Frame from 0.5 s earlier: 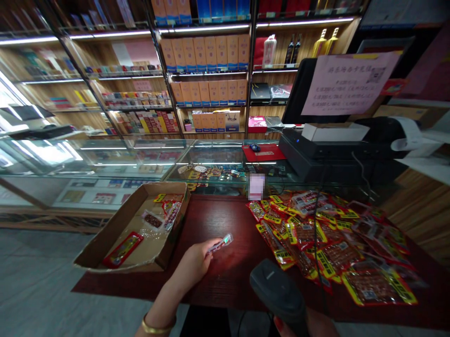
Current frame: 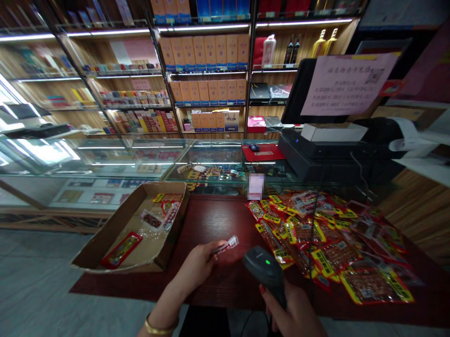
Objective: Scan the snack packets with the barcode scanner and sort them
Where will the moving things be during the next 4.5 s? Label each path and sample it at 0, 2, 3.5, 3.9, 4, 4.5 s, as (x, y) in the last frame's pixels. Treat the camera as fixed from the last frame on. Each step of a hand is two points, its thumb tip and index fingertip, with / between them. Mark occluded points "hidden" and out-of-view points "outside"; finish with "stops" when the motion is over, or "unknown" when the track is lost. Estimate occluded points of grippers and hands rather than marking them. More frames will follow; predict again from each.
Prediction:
long red snack packet: (122, 249) (140, 217) (215, 230) (216, 225) (216, 224) (224, 227)
left hand: (214, 260)/(231, 245) (149, 227)/(150, 221) (216, 234)/(217, 227) (216, 231)/(216, 223) (216, 230)/(215, 222) (224, 232)/(224, 225)

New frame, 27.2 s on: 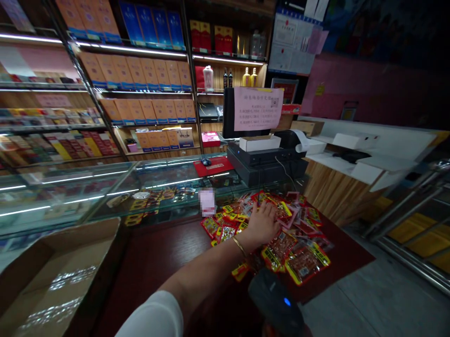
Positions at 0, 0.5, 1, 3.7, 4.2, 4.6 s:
handheld barcode scanner: hidden (228, 268) outside hidden outside outside
small red snack packet: hidden hidden (234, 276) (173, 279) (176, 276) (176, 277)
left hand: (280, 222)/(277, 208) outside/(228, 275) outside unknown

